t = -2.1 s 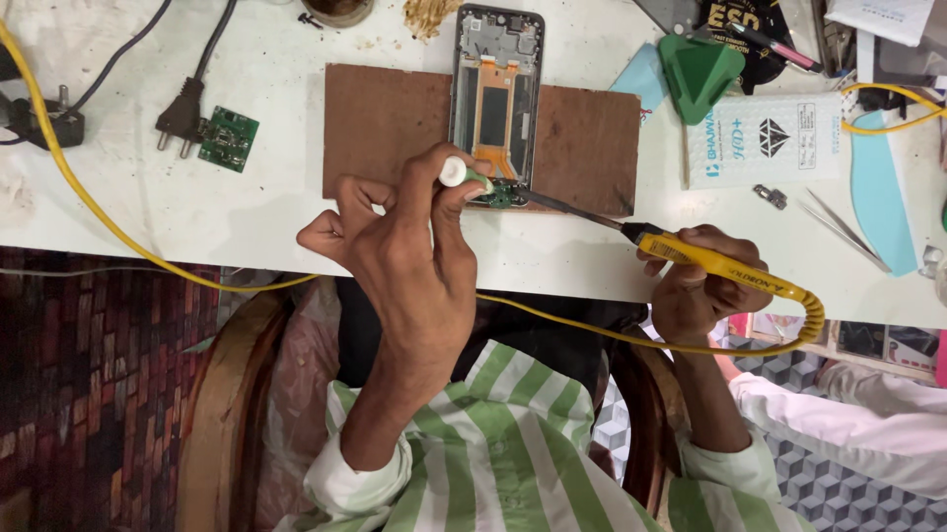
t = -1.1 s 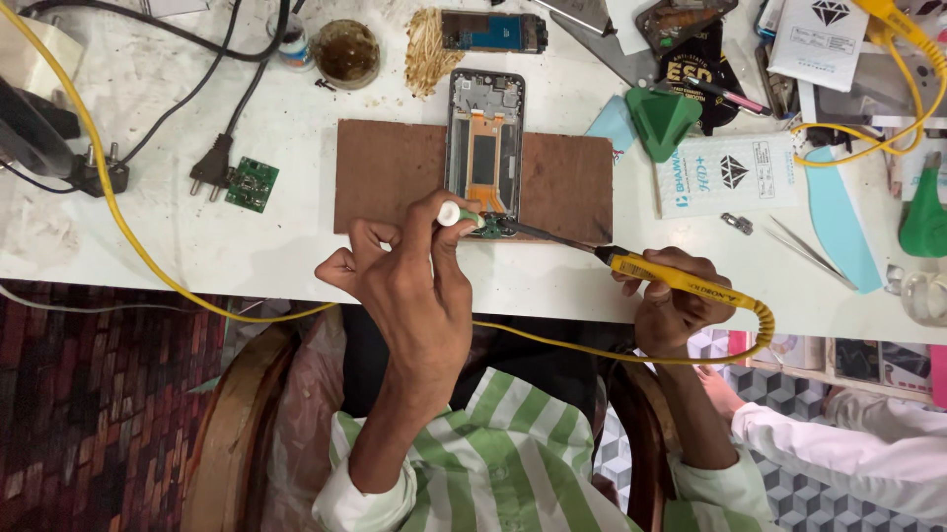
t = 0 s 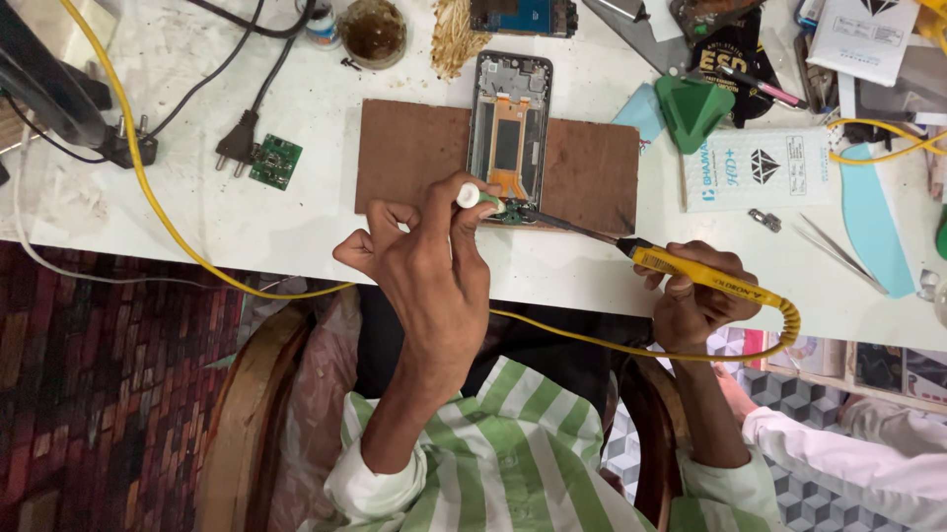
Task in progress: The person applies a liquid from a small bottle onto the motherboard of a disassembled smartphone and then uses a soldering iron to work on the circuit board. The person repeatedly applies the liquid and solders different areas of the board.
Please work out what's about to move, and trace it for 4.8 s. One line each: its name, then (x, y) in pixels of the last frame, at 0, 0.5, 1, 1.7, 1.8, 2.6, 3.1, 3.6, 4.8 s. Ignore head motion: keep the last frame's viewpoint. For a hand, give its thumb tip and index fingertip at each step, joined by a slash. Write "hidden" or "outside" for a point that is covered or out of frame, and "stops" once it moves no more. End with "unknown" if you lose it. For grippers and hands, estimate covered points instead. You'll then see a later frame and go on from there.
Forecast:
yellow soldering iron: (672, 263) (675, 269) (668, 270) (665, 268) (668, 269) (670, 268) (665, 275) (665, 271) (699, 265)
left hand: (476, 210)/(479, 185) (473, 208)/(476, 184) (473, 205)/(474, 184) (471, 205)/(475, 185) (469, 206)/(472, 182) (470, 203)/(470, 177) (472, 207)/(477, 187) (469, 224)/(480, 192) (482, 218)/(501, 197)
right hand: (678, 276)/(679, 250) (684, 283)/(682, 255) (676, 284)/(675, 255) (673, 284)/(672, 255) (678, 282)/(679, 253) (678, 281)/(680, 254) (672, 290)/(671, 258) (671, 282)/(672, 255) (715, 280)/(716, 253)

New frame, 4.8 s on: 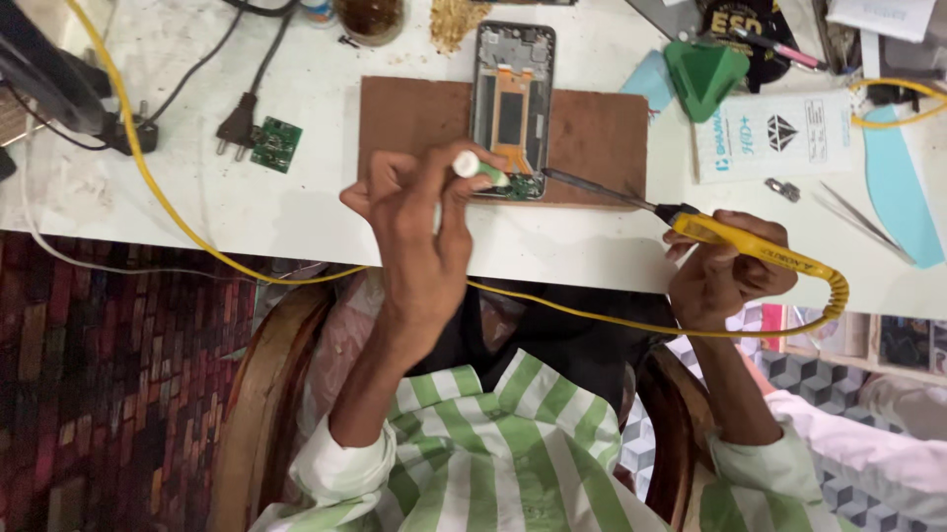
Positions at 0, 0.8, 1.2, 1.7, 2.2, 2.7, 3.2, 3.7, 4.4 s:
yellow soldering iron: (712, 232) (712, 240) (722, 234) (717, 233) (705, 237) (717, 229) (715, 227) (729, 222) (712, 227)
green screwdriver with white cap: (482, 171) (466, 167) (470, 166) (469, 163) (486, 176) (472, 174) (459, 204) (394, 245) (485, 167)
left hand: (472, 182)/(492, 159) (448, 169)/(465, 144) (451, 169)/(469, 148) (451, 160)/(471, 137) (473, 175)/(483, 142) (460, 177)/(474, 153) (453, 206)/(450, 188) (379, 245)/(380, 219) (482, 152)/(492, 132)
right hand: (730, 246)/(730, 218) (730, 256)/(732, 226) (737, 249)/(741, 219) (733, 251)/(732, 223) (718, 249)/(719, 221) (733, 237)/(729, 214) (736, 238)/(732, 209) (748, 228)/(743, 199) (736, 232)/(732, 202)

